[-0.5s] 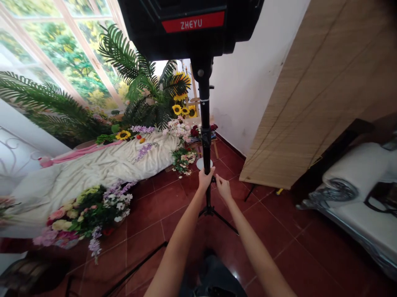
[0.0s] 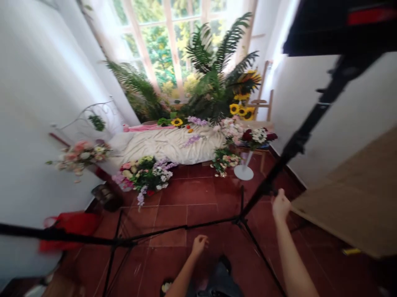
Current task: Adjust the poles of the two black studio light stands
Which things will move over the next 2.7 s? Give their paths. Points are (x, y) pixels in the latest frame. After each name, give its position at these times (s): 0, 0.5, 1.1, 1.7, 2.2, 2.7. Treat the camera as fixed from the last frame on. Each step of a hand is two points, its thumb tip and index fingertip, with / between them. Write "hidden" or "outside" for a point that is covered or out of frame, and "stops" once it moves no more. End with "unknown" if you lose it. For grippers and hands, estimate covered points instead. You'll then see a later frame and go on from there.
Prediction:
black light stand with dome reflector lamp: (56, 234) (56, 234) (56, 234) outside outside outside
left hand: (210, 236)/(207, 239) (98, 292)/outside (22, 242)/(17, 243) (30, 233)/(33, 238) stops
right hand: (284, 191)/(272, 197) (156, 218)/(159, 225) (61, 241)/(63, 244) (42, 233)/(50, 234) (44, 235)/(52, 232) (54, 235)/(52, 232)

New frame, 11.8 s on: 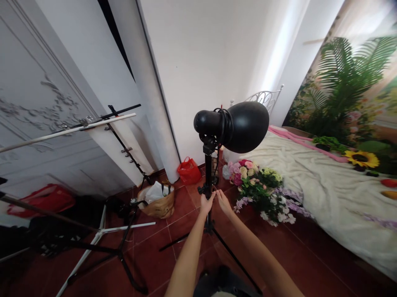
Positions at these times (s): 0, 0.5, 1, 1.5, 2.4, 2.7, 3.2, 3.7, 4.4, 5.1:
black light stand with dome reflector lamp: (208, 172) (209, 172) (207, 174) (241, 236) hidden hidden hidden hidden hidden hidden
right hand: (217, 192)/(214, 192) (218, 193)/(214, 202) (262, 291)/outside outside unknown

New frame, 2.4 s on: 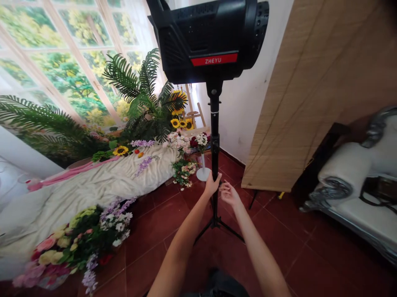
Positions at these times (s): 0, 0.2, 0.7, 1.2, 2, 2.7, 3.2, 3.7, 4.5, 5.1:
black light stand with ZHEYU studio light: (215, 142) (215, 142) (216, 142) (215, 144) (216, 145) (217, 153) (216, 158) stops
right hand: (224, 183)/(228, 184) (224, 182)/(229, 185) (223, 182)/(227, 187) (223, 186)/(226, 186) (211, 160)/(223, 144) (211, 162)/(215, 154) (211, 168)/(215, 160) (216, 179)/(219, 168) (225, 191)/(224, 184) (227, 187)/(223, 183)

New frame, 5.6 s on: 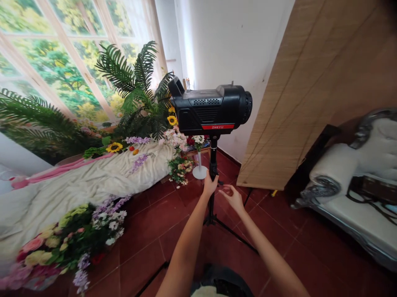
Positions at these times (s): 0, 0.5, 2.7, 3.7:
left hand: (218, 174)/(214, 172) (219, 174)/(214, 171) outside unknown
right hand: (221, 190)/(223, 186) (222, 180)/(221, 188) outside outside

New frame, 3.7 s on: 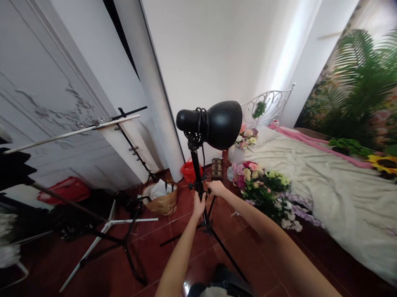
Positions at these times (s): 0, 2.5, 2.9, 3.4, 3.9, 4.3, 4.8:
black light stand with dome reflector lamp: (197, 170) (198, 170) (198, 167) (196, 154) (195, 152) (196, 157) (196, 161)
right hand: (211, 192)/(207, 186) (194, 186)/(197, 181) (195, 183)/(196, 178) (188, 162)/(190, 158) (187, 160)/(189, 158) (189, 168)/(191, 165) (208, 193)/(206, 185)

